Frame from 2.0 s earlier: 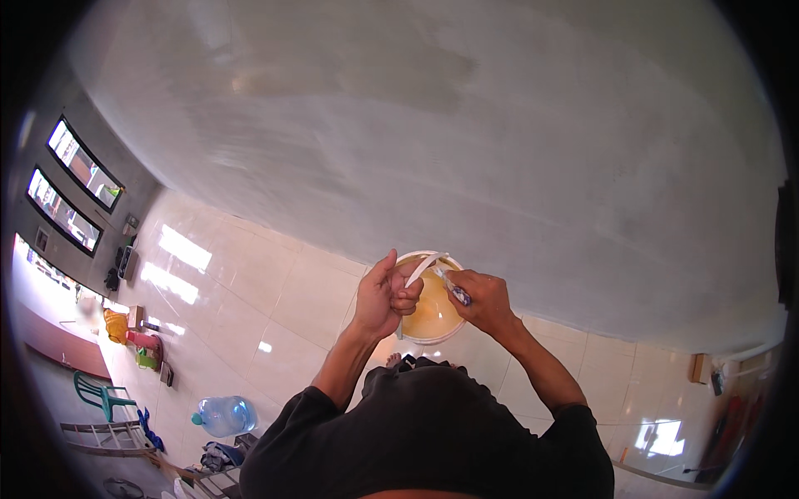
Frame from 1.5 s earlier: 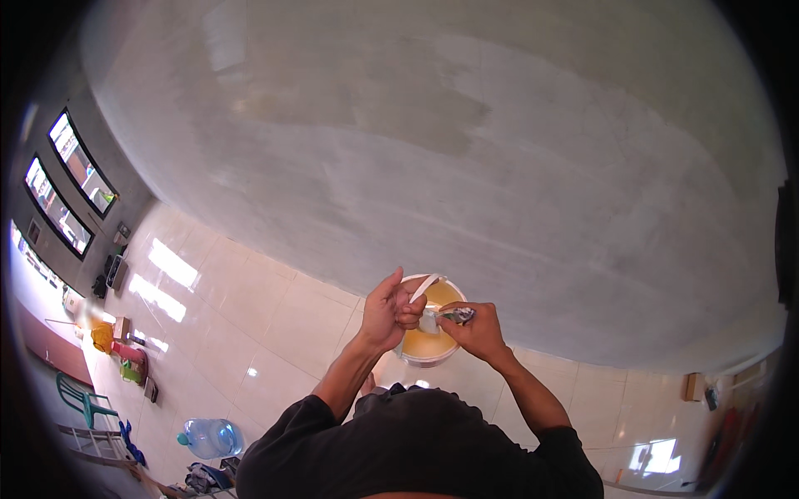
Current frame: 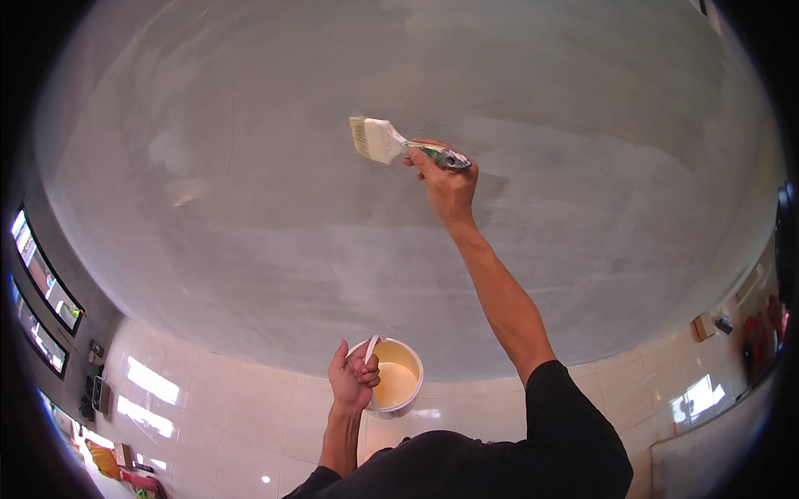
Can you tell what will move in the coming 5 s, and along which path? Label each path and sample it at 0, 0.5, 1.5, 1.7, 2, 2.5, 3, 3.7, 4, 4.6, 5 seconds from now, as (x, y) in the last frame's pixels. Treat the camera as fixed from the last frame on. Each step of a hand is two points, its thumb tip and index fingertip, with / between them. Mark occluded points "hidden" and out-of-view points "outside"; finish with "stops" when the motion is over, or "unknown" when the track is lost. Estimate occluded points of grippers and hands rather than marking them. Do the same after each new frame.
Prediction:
white paint bucket: (387, 377) (393, 374) (399, 375) (401, 375) (400, 379) (395, 377) (392, 375) (389, 372) (389, 373) (402, 373) (412, 371)
wide white paintbrush: (401, 146) (554, 156) (605, 170) (503, 143) (499, 131) (567, 132) (272, 152) (650, 183) (553, 279) (417, 371) (413, 380)
left hand: (343, 340)/(381, 340) (347, 340)/(387, 344) (338, 341)/(379, 340) (338, 338)/(381, 339) (338, 340)/(379, 342) (346, 339)/(379, 342) (350, 343)/(383, 345) (346, 345)/(374, 341) (358, 347)/(388, 344) (376, 342)/(410, 344) (378, 343)/(414, 346)
right hand: (422, 149)/(423, 145) (554, 164)/(560, 159) (607, 173)/(610, 172) (496, 153)/(506, 146) (512, 136)/(512, 134) (559, 137)/(568, 132) (277, 160)/(277, 151) (659, 191)/(661, 189) (576, 280)/(576, 272) (418, 377)/(421, 372) (419, 384)/(424, 382)

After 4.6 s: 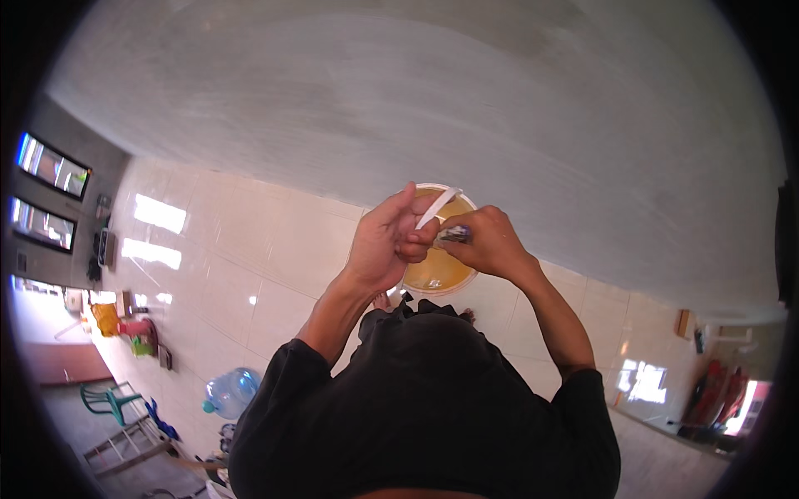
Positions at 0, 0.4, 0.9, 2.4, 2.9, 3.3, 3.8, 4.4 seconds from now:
white paint bucket: (432, 240) (446, 240) (449, 246) (454, 238) (459, 249) (456, 242) (456, 244) (437, 245)
wide white paintbrush: (447, 235) (436, 242) (463, 228) (473, 229) (491, 249) (694, 110) (739, 175) (645, 29)
left hand: (406, 183)/(455, 198) (409, 185)/(458, 202) (412, 186)/(461, 203) (419, 179)/(469, 194) (411, 173)/(466, 190) (399, 175)/(455, 187) (393, 179)/(444, 192) (385, 181)/(434, 193)
right hand: (446, 243)/(451, 237) (443, 251)/(449, 249) (463, 242)/(466, 227) (471, 234)/(480, 230) (507, 252)/(506, 246) (704, 136)/(703, 127) (738, 181)/(740, 183) (652, 44)/(654, 44)

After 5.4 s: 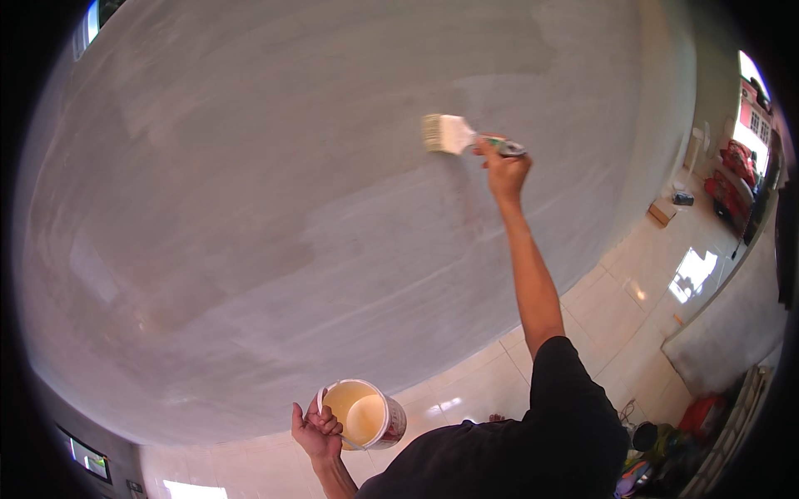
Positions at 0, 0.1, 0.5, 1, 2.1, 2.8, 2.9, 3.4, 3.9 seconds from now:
white paint bucket: (360, 414) (361, 411) (362, 409) (352, 415) (367, 394) (370, 395) (370, 396) (373, 398) (366, 394)
wide white paintbrush: (468, 137) (517, 134) (350, 176) (254, 277) (362, 401) (375, 383) (376, 384) (375, 397) (381, 379)
left hand: (291, 404)/(324, 392) (291, 404)/(323, 390) (298, 403)/(328, 389) (294, 409)/(323, 395) (311, 389)/(346, 375) (318, 388)/(352, 374) (318, 387)/(351, 374) (316, 382)/(351, 370) (324, 383)/(357, 375)
right hand: (480, 139)/(481, 139) (526, 136)/(527, 137) (347, 190)/(352, 174) (262, 281)/(262, 274) (370, 403)/(372, 400) (384, 388)/(378, 383) (386, 390)/(382, 385) (374, 400)/(375, 395) (388, 384)/(380, 375)

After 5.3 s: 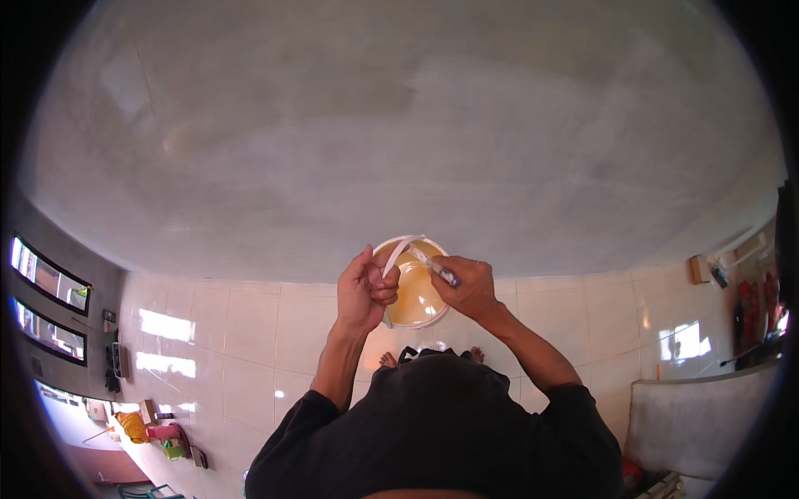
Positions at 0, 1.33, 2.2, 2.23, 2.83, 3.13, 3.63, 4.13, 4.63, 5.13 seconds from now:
white paint bucket: (411, 282) (419, 282) (419, 278) (419, 277) (406, 285) (410, 292) (426, 295) (430, 280) (425, 284) (435, 284)
wide white paintbrush: (432, 266) (570, 186) (576, 118) (553, 115) (627, 139) (463, 96) (662, 137) (553, 217) (435, 277) (424, 286)
left hand: (365, 245)/(409, 246) (359, 249)/(401, 247) (352, 254)/(394, 250) (352, 254)/(394, 250) (351, 257)/(389, 252) (348, 254)/(386, 251) (347, 258)/(389, 252) (392, 242)/(431, 238) (389, 244)/(431, 244) (380, 249)/(429, 247)
right hand: (433, 276)/(436, 261) (580, 202)/(579, 193) (573, 129)/(581, 124) (550, 125)/(559, 119) (621, 139)/(624, 137) (472, 113)/(484, 98) (664, 145)/(663, 144) (579, 216)/(577, 208) (434, 284)/(436, 278) (435, 288)/(438, 287)

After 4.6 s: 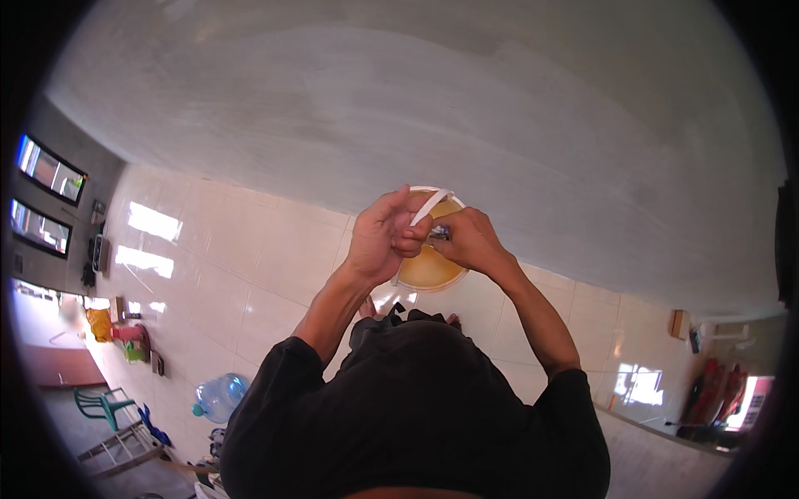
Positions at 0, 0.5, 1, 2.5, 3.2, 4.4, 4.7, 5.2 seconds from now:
wide white paintbrush: (437, 233) (423, 238) (449, 231) (444, 246) (446, 248) (684, 205) (563, 96) (690, 207)
left hand: (402, 186)/(446, 199) (392, 188)/(442, 202) (393, 185)/(442, 199) (403, 180)/(452, 197) (406, 179)/(453, 197) (372, 183)/(424, 191) stops
right hand: (434, 240)/(438, 234) (433, 244)/(436, 243) (452, 240)/(457, 228) (446, 250)/(449, 244) (443, 250)/(449, 243) (675, 206)/(679, 206) (555, 111)/(572, 103) (686, 207)/(688, 207)

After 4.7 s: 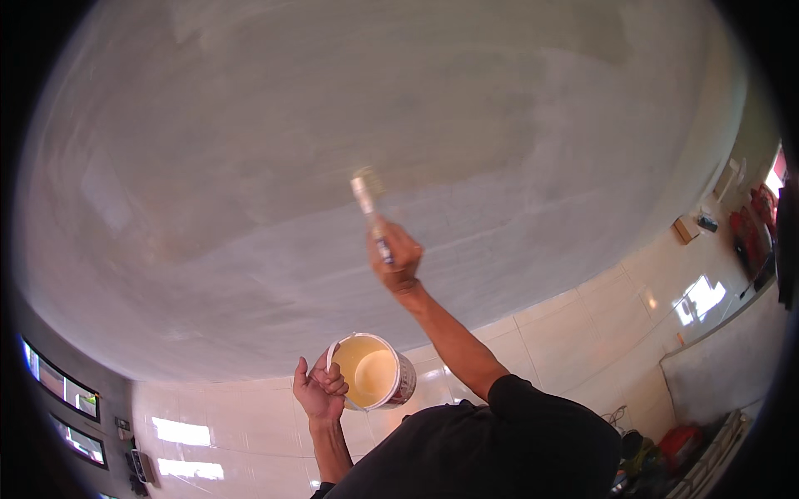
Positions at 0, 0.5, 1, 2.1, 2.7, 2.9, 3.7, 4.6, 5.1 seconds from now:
white paint bucket: (368, 372) (368, 372) (367, 377) (387, 354) (395, 354) (386, 351) (374, 355) (474, 312) (481, 315)
wide white paintbrush: (372, 215) (563, 172) (354, 242) (398, 354) (434, 339) hidden hidden (468, 303) (467, 290)
left hand: (298, 357)/(337, 345) (300, 358)/(335, 344) (292, 355)/(328, 345) (330, 336)/(374, 322) (376, 321)/(413, 312) (368, 316)/(411, 310) (357, 275)/(378, 307) (413, 260)/(461, 267) (411, 270)/(460, 273)
right hand: (376, 229)/(380, 215) (559, 177)/(562, 174) (364, 258)/(369, 240) (408, 356)/(408, 352) (427, 348)/(421, 347) (419, 354)/(416, 349) (384, 336)/(394, 326) (470, 305)/(472, 300) (472, 300)/(470, 291)

